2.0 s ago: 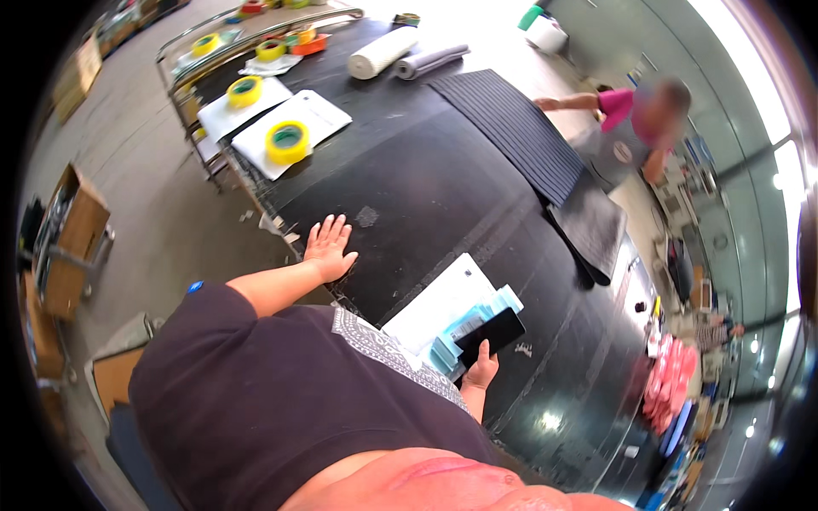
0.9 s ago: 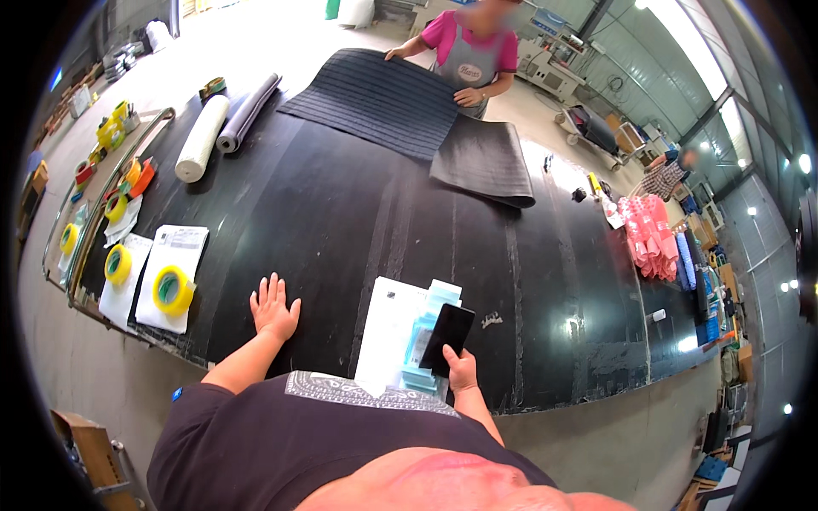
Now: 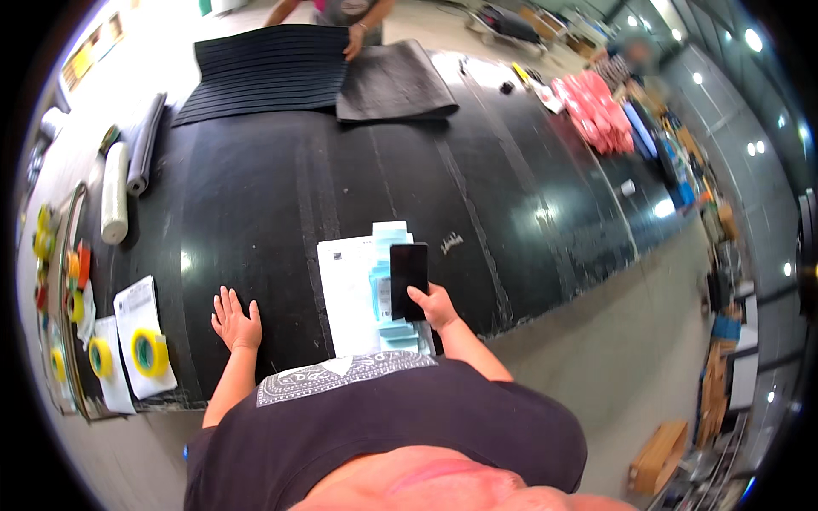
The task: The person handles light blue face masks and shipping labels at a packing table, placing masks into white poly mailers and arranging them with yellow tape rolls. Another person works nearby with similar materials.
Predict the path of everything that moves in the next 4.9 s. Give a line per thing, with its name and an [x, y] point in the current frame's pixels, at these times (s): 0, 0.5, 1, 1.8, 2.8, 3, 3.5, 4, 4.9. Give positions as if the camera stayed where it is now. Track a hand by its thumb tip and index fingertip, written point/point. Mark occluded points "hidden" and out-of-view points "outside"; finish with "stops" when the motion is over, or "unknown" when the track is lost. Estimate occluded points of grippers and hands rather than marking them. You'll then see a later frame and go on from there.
stack of white printed sheets: [355, 296] [359, 300] [356, 298] [353, 301] [369, 336] [361, 334] [355, 329] [354, 318] [352, 305]
black smartphone: [409, 281] [412, 284] [407, 283] [403, 279] [437, 317] [432, 318] [416, 309] [416, 299] [438, 288]
large bundle of light blue shipping labels: [387, 289] [390, 292] [386, 288] [385, 284] [408, 331] [402, 330] [389, 322] [390, 308] [406, 306]
left hand: [252, 304]/[230, 290] [253, 303]/[231, 289] [250, 303]/[229, 289] [246, 301]/[225, 288] [354, 321]/[358, 317] [347, 322]/[350, 317] [335, 324]/[339, 319] [334, 312]/[337, 308] [322, 311]/[323, 308]
right hand: [411, 291]/[406, 286] [411, 293]/[407, 289] [408, 292]/[402, 289] [401, 290]/[396, 287] [440, 324]/[427, 317] [435, 323]/[421, 317] [417, 314]/[405, 311] [418, 304]/[405, 301] [436, 294]/[423, 292]

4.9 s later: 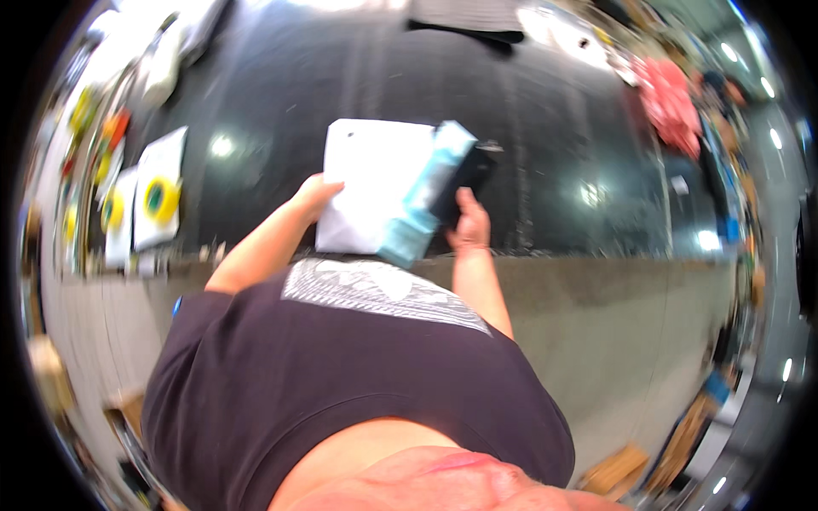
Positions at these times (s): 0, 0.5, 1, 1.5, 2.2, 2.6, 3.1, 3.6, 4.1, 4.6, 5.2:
stack of white printed sheets: [374, 185] [348, 178] [346, 174] [346, 173] [345, 174] [334, 175] [311, 181] stops
large bundle of light blue shipping labels: [428, 194] [439, 208] [434, 203] [435, 199] [437, 203] [438, 201] stops
left hand: [342, 183]/[345, 183] [320, 179]/[322, 179] [315, 180]/[318, 178] [314, 177]/[319, 176] [315, 176]/[319, 177] [305, 178]/[307, 179] [283, 186]/[285, 185] stops
right hand: [461, 189]/[449, 186] [470, 198]/[464, 188] [466, 198]/[460, 188] [465, 197]/[460, 188] [467, 198]/[462, 189] stops

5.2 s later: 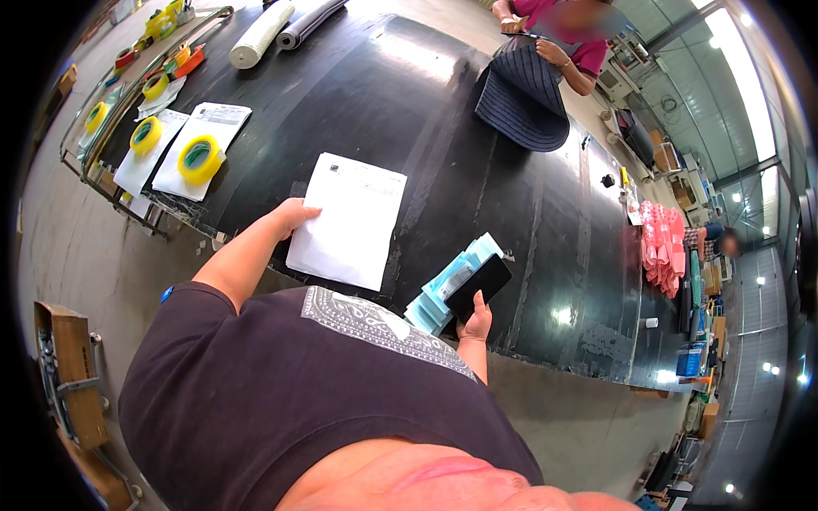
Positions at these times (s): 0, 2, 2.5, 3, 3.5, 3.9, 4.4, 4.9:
stack of white printed sheets: [349, 220] [328, 169] stops
black smartphone: [478, 289] [453, 257] [388, 253] [338, 243] [291, 190] [252, 168] [258, 167] [246, 153]
large bundle of light blue shipping labels: [451, 285] [419, 263] [346, 237] [294, 227] [247, 207] [217, 206] [226, 193] [219, 215]
left hand: [322, 210]/[322, 210] [332, 266]/[334, 221] [311, 234]/[333, 216] [273, 213]/[295, 194] [260, 173]/[270, 155] [228, 142]/[233, 152] [238, 122]/[242, 144] [243, 102]/[255, 119]
right hand: [478, 291]/[475, 282] [463, 265]/[445, 256] [394, 263]/[391, 248] [341, 252]/[342, 243] [325, 191]/[305, 195] [282, 160]/[266, 179] [289, 169]/[270, 189] [294, 168]/[273, 187]

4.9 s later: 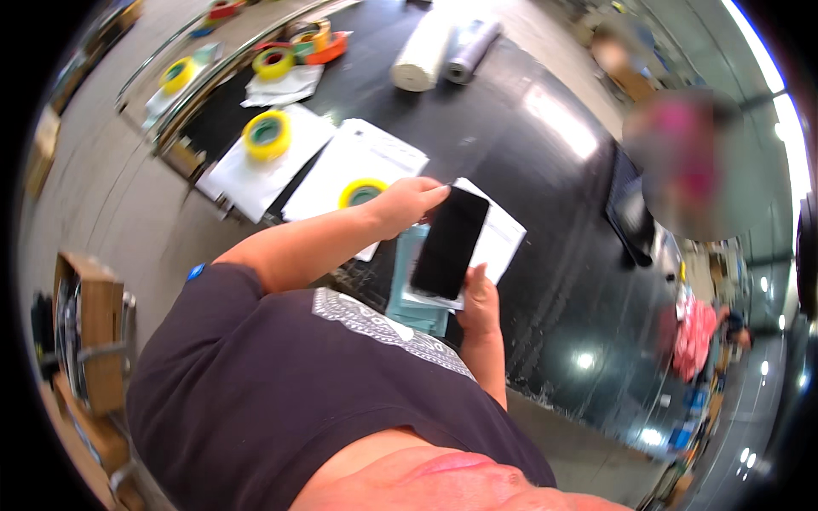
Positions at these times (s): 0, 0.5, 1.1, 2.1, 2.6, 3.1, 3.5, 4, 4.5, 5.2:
black smartphone: [450, 243] [350, 86] stops
large bundle of light blue shipping labels: [412, 281] [480, 262] [351, 145] [230, 120] [230, 122] [231, 127] [228, 123] [231, 110] stops
small stack of shipping labels with black stripe: hidden hidden hidden [245, 113] [244, 120] [246, 126] [243, 125] [247, 136] [249, 154] [210, 129]
left hand: [446, 188]/[450, 204] [361, 52]/[362, 62] [355, 81]/[362, 85] [228, 125]/[234, 127] [226, 126]/[233, 129] [228, 129]/[234, 119] [227, 125]/[234, 108] [217, 131]/[228, 117] [211, 124]/[219, 115] [208, 124]/[220, 124]
right hand: [482, 263]/[450, 261] [494, 302]/[501, 291] [384, 163]/[391, 149] [242, 125]/[246, 118] [240, 133]/[252, 123] [245, 136]/[262, 126] [241, 134]/[265, 125] [245, 137]/[256, 140] [252, 160]/[259, 157] [241, 143]/[235, 148]

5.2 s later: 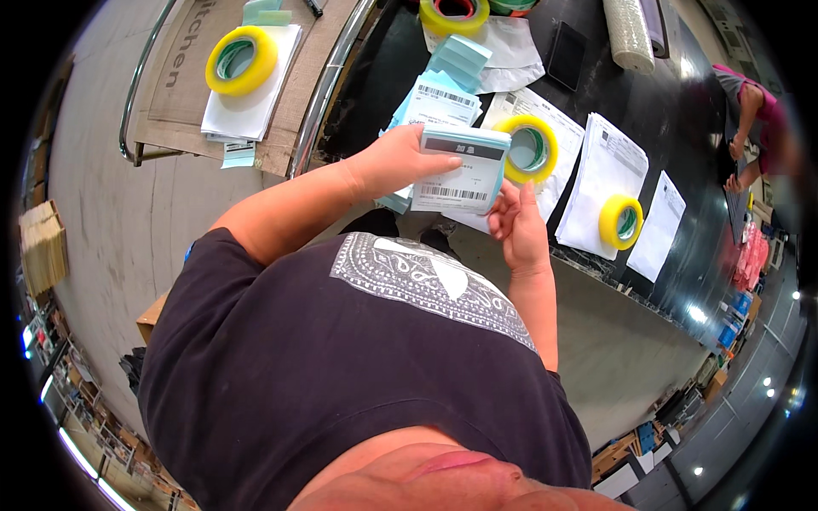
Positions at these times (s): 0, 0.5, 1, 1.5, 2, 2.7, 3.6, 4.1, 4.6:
small stack of shipping labels with black stripe: [460, 170] [467, 179] [481, 171] [505, 171] [525, 187] [553, 186] [593, 95] [604, 94] [608, 85]
rolled white mat: [628, 28] [628, 28] [628, 28] [628, 28] [628, 28] [628, 28] [628, 16] outside outside
left hand: [460, 167]/[465, 153] [445, 122]/[471, 136] [455, 111]/[489, 138] [473, 114]/[508, 140] [492, 105]/[528, 128] [545, 123]/[566, 148] [584, 82]/[581, 64] [592, 78]/[590, 64] [597, 75]/[593, 60]
right hand: [521, 186]/[486, 177] [502, 190]/[488, 174] [485, 203]/[531, 160] [502, 210]/[553, 182] [561, 205]/[569, 165] [555, 206]/[574, 190] [626, 67]/[659, 67] [623, 15]/[647, 13] [632, 77]/[630, 66]

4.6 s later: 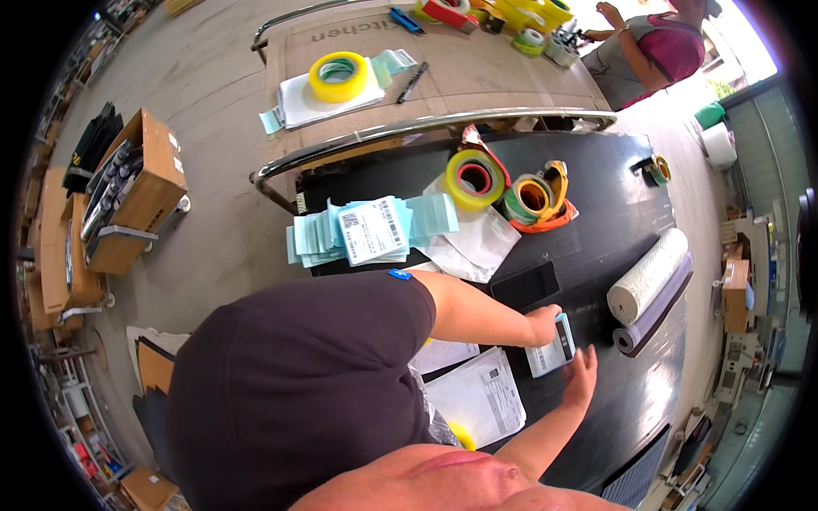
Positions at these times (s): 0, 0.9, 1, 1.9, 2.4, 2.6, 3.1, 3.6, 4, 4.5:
small stack of shipping labels with black stripe: [551, 344] [540, 358] [539, 368] [539, 381] [523, 379] [527, 366] [535, 352] [547, 374] [536, 387] hidden
red tape dispenser with clear tape: [447, 11] [447, 11] [464, 13] [474, 46] stops
yellow tape roll: [521, 10] [521, 10] [521, 10] outside [547, 18] [561, 29] [607, 72] [587, 359] [556, 362] [554, 356]
blue-gray cloth: hidden hidden hidden hidden hidden hidden [610, 61] [592, 362] [563, 373] [584, 360]
left hand: [548, 328]/[558, 315] [420, 16]/[429, 5] [445, 19]/[457, 11] outside unknown
right hand: [578, 351]/[589, 344] [547, 373]/[561, 374] [544, 380]/[560, 385] [538, 396]/[555, 403] [531, 387]/[547, 399] [533, 377]/[551, 388] [542, 367]/[555, 376] [567, 375]/[577, 377] [570, 369]/[578, 367] [572, 377]/[580, 373]

